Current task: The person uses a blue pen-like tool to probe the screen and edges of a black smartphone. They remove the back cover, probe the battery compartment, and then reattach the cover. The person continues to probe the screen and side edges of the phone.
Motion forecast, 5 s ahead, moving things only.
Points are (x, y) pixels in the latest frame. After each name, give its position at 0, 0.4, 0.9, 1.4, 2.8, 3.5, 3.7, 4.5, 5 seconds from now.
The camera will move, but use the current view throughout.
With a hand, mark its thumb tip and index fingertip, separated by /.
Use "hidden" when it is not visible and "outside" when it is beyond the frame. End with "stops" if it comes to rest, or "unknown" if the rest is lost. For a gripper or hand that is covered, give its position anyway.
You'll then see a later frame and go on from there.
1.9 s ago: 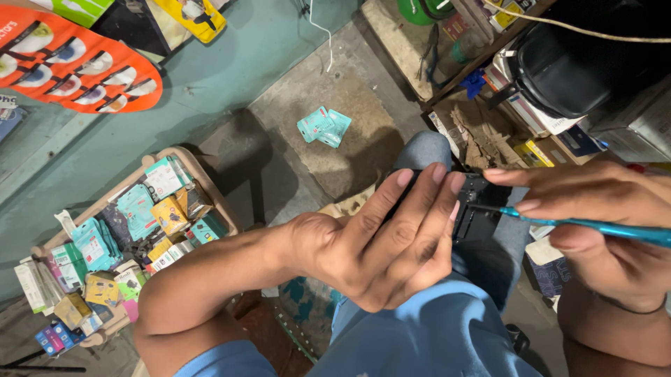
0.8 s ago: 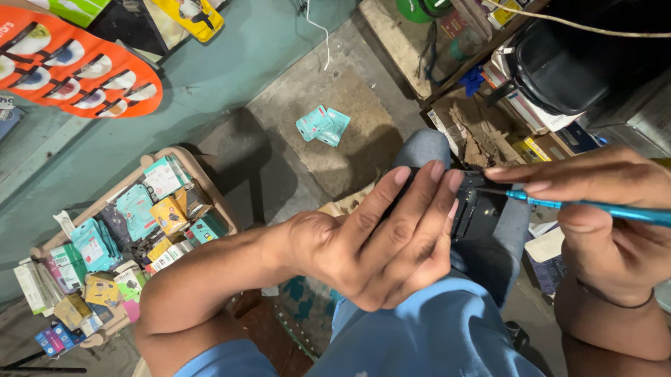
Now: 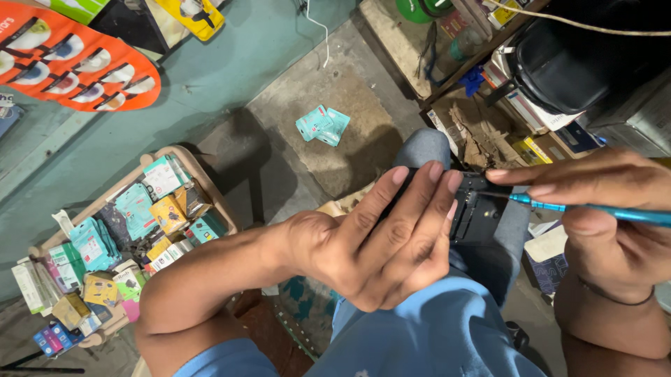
black smartphone: (462, 207) (462, 209) (462, 212) (462, 214) (463, 218) (464, 220) (464, 221) (464, 222) (441, 217)
blue precision screwdriver: (598, 210) (596, 227) (596, 218) (597, 221) (597, 222) (596, 236) (598, 231) (605, 200) (554, 199)
left hand: (417, 230)/(401, 207) (418, 234)/(401, 209) (419, 239)/(402, 213) (418, 237)/(402, 211) (419, 238)/(402, 217) (420, 240)/(403, 216) (419, 238)/(402, 218) (424, 229)/(401, 224) (396, 217)/(412, 190)
right hand: (581, 220)/(544, 196) (572, 229)/(539, 206) (575, 226)/(539, 200) (572, 222)/(542, 201) (585, 234)/(545, 203) (581, 245)/(540, 211) (593, 250)/(544, 210) (670, 202)/(596, 184) (487, 288)/(525, 193)

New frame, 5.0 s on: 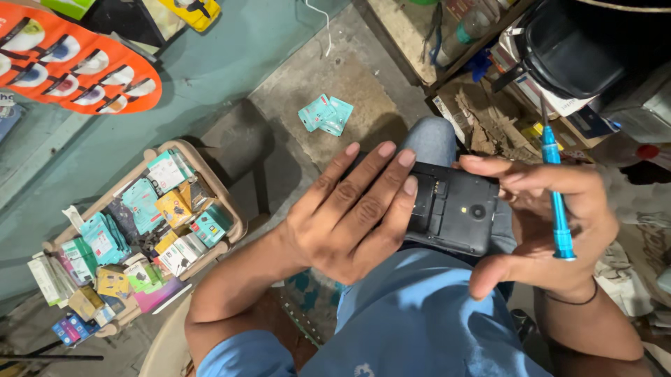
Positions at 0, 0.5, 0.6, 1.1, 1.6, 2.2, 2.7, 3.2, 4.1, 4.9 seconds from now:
black smartphone: (436, 206) (436, 213) (436, 214) (439, 218) (439, 219) (438, 219) (439, 219) (438, 220) (426, 187) (388, 153)
blue precision screwdriver: (555, 186) (557, 198) (557, 201) (561, 205) (561, 206) (561, 208) (561, 208) (555, 207) (523, 180) hidden
black phone battery: (421, 196) (421, 201) (421, 202) (424, 208) (425, 210) (423, 209) (424, 210) (426, 212) hidden hidden
left hand: (388, 207)/(405, 179) (399, 208)/(406, 184) (396, 205)/(406, 184) (399, 216)/(408, 189) (396, 222)/(411, 191) (393, 218)/(406, 191) (398, 217)/(412, 191) (398, 224)/(413, 194) (404, 192)/(404, 175) (392, 160)/(394, 141)
right hand: (484, 279)/(524, 180) (462, 266)/(521, 192) (464, 267)/(520, 193) (466, 271)/(525, 199) (466, 272)/(525, 205) (467, 272)/(528, 204) (468, 272)/(529, 202) (465, 270)/(523, 208) (448, 219)/(505, 172) outside

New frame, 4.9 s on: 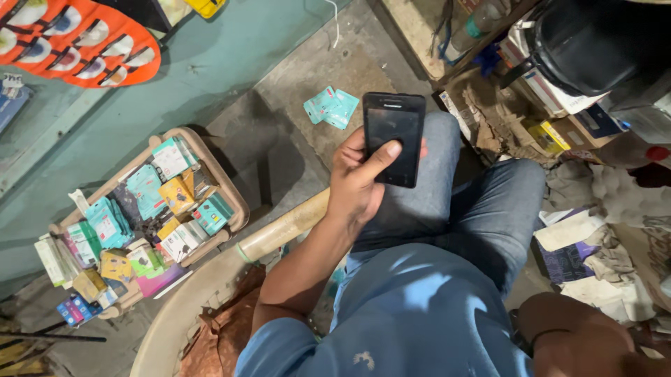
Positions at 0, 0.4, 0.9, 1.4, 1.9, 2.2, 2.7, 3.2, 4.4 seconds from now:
black smartphone: (393, 139) (387, 136) (381, 132) (372, 134) (369, 140) (371, 142) (372, 143) (383, 140) (381, 133)
blue precision screwdriver: hidden hidden hidden (535, 193) (478, 159) (479, 155) (479, 157) (483, 150) (471, 138)
left hand: (397, 147)/(399, 127) (391, 142)/(395, 123) (385, 139)/(389, 120) (375, 138)/(384, 122) (371, 144)/(381, 130) (373, 146)/(383, 133) (374, 148)/(385, 132) (388, 147)/(389, 127) (385, 140)/(385, 127)
right hand: outside outside outside (531, 217)/(499, 166) (455, 157)/(452, 145) (455, 153)/(453, 142) (454, 154)/(450, 145) (458, 147)/(455, 140) (450, 134)/(444, 129)

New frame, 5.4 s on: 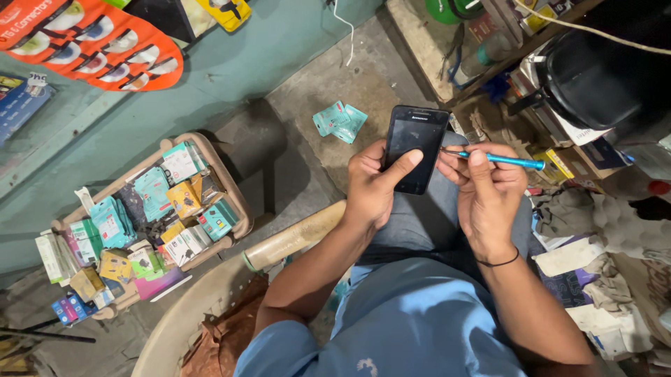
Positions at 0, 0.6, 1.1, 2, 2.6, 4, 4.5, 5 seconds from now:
black smartphone: (415, 150) (419, 150) (422, 149) (422, 150) (419, 149) (420, 153) (420, 156) (416, 168)
blue precision screwdriver: (495, 158) (499, 158) (501, 158) (501, 157) (499, 156) (498, 160) (496, 161) (461, 189)
right hand: (479, 153)/(472, 149) (483, 153)/(477, 148) (485, 152)/(479, 149) (487, 152)/(480, 149) (484, 150)/(479, 147) (483, 154)/(476, 151) (483, 155)/(476, 152) (440, 192)/(445, 177)

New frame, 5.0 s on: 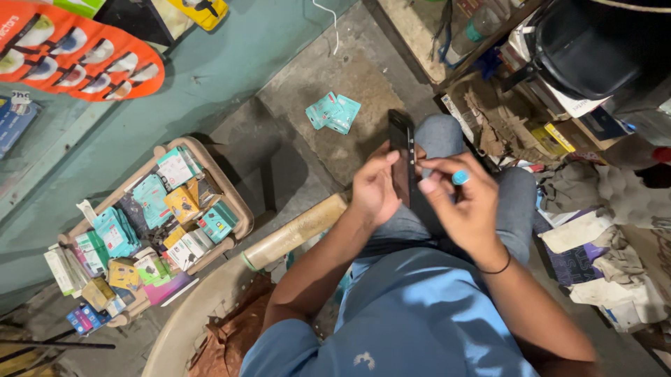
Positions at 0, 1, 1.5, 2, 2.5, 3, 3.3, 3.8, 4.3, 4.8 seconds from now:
black smartphone: (403, 157) (396, 164) (377, 160) (378, 164) (379, 165) (374, 206) (403, 253) (405, 251) (414, 252) (414, 253)
blue precision screwdriver: (449, 176) (429, 196) (501, 253) (561, 294) (575, 296) (544, 248) (526, 227) (605, 264) (570, 275) (570, 283)
black phone battery: hidden (421, 175) (449, 224) (478, 374) (482, 376) (466, 208) (445, 212) stops
left hand: (393, 152)/(412, 142) (384, 172)/(437, 137) (355, 161)/(419, 131) (357, 167)/(420, 136) (357, 171)/(421, 143) (379, 231)/(426, 195) (431, 261)/(460, 224) (430, 256)/(453, 223) (421, 278)/(463, 216) (415, 277)/(458, 218)
right hand: (427, 180)/(432, 164) (419, 188)/(426, 168) (455, 217)/(451, 210) (504, 370)/(509, 363) (503, 361)/(505, 359) (482, 221)/(481, 204) (461, 200)/(477, 191) (551, 254)/(543, 235) (493, 236)/(512, 227) (488, 234)/(506, 225)

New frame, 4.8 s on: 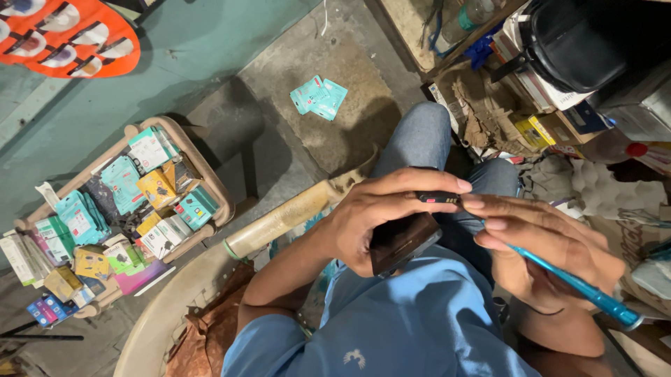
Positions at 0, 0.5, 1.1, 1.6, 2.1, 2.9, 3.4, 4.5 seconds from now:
black smartphone: (405, 243) (404, 245) (406, 245) (404, 243) (396, 232) (362, 202) (336, 193) (318, 190)
blue precision screwdriver: (561, 274) (568, 277) (562, 279) (557, 275) (539, 244) (486, 181) (445, 163) (426, 153)
black phone battery: (437, 198) (438, 200) (437, 199) (435, 199) (425, 188) (384, 154) (348, 144) (327, 143)
left hand: (405, 267)/(451, 209) (405, 270)/(449, 209) (402, 267)/(448, 209) (402, 265)/(445, 209) (406, 241)/(436, 196) (377, 202)/(396, 159) (349, 196)/(359, 150) (335, 188)/(343, 147)
right hand: (481, 225)/(500, 216) (485, 223)/(498, 216) (486, 227)/(498, 219) (476, 224)/(493, 218) (470, 208)/(480, 200) (431, 161)/(431, 156) (402, 144)/(397, 148) (371, 141)/(369, 140)

